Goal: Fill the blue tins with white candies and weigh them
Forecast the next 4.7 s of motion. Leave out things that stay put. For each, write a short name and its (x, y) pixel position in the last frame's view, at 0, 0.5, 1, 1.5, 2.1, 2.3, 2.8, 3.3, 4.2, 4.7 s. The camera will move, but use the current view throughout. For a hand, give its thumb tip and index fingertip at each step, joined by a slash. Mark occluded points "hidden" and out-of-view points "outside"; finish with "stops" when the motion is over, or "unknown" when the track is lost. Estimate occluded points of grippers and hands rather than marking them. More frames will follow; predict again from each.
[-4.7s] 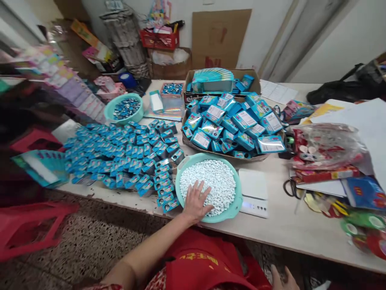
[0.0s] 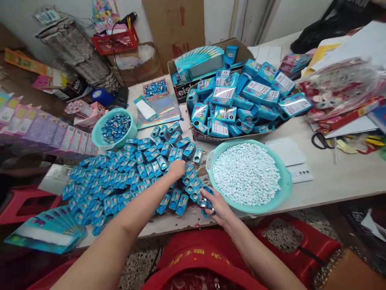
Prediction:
handful of shiny blue lids: (206, 203) (202, 199) (204, 197) (202, 199) (208, 205) (208, 202) (201, 198) (208, 206) (210, 207) (221, 220)
left hand: (182, 176)/(184, 170) (200, 183)/(202, 180) (195, 159)/(195, 154) (203, 179)/(207, 173) (187, 180)/(186, 173) (188, 179)/(186, 172) (190, 197)/(190, 191) (189, 188)/(186, 180) (205, 203)/(209, 196) (193, 194)/(194, 190)
right hand: (201, 189)/(203, 193) (194, 188)/(196, 189) (198, 182)/(200, 188) (195, 189)/(197, 192) (202, 188)/(204, 193) (203, 185)/(206, 189) (201, 186)/(205, 189) (207, 190)/(208, 193) (206, 195)/(209, 196) (215, 205)/(216, 207)

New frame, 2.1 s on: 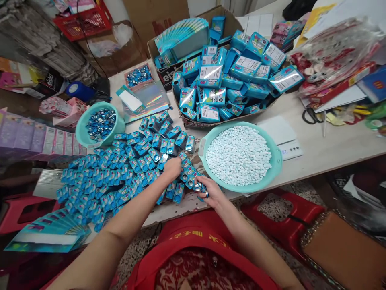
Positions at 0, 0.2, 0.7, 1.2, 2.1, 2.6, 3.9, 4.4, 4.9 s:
handful of shiny blue lids: (203, 190) (203, 187) (196, 185) (203, 191) (205, 192) (215, 203) (222, 206) (215, 208) (230, 216)
left hand: (181, 169)/(180, 163) (182, 168)/(179, 162) (185, 185)/(185, 179) (185, 176)/(181, 169) (199, 189)/(203, 182) (189, 182)/(189, 178) (197, 184)/(196, 177) (205, 193)/(206, 195) (201, 193)/(200, 184)
right hand: (196, 175)/(198, 179) (197, 172)/(200, 176) (195, 173)/(199, 175) (200, 177)/(203, 180) (200, 181)/(204, 182) (210, 189)/(211, 191) (220, 191)/(217, 194) (214, 191)/(209, 197) (225, 200)/(224, 204)

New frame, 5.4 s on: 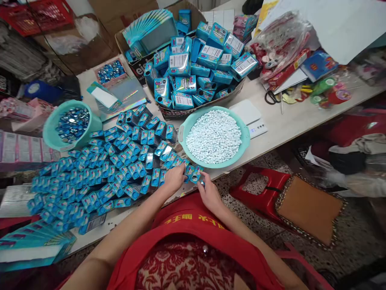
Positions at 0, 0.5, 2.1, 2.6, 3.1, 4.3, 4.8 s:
handful of shiny blue lids: (202, 182) hidden (105, 182) hidden hidden hidden hidden
stack of nested blue cardboard trays: (33, 248) (33, 248) (33, 248) (33, 248) (32, 257) (61, 199) (113, 153)
left hand: (189, 176)/(187, 172) (193, 180)/(192, 178) (102, 171)/(111, 176) (44, 141)/(54, 139) (58, 260)/(54, 259) (58, 217)/(58, 210) (31, 265)/(26, 265)
right hand: (199, 181)/(199, 172) (200, 181)/(201, 180) (93, 189)/(105, 182) (134, 183)/(144, 180) (136, 217)/(145, 209) (73, 211)/(101, 186) (116, 164)/(138, 149)

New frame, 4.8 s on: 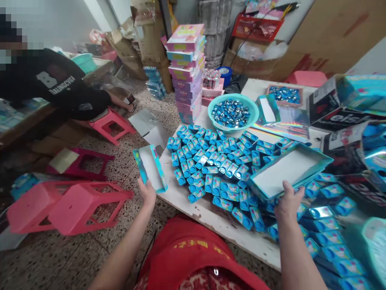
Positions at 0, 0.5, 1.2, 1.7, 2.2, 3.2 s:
stack of nested blue cardboard trays: (289, 171) (290, 175) (290, 182) stops
single blue cardboard tray: (151, 168) (161, 174) (161, 174) (161, 174) (158, 180) (161, 176)
bunch of blue tins: hidden (196, 186) (199, 191) (206, 193) (157, 172) (161, 166)
left hand: (152, 178)/(149, 173) (197, 202)/(195, 178) (196, 188)/(201, 174) (202, 204)/(209, 183) (154, 178)/(153, 157) (179, 178)/(179, 166)

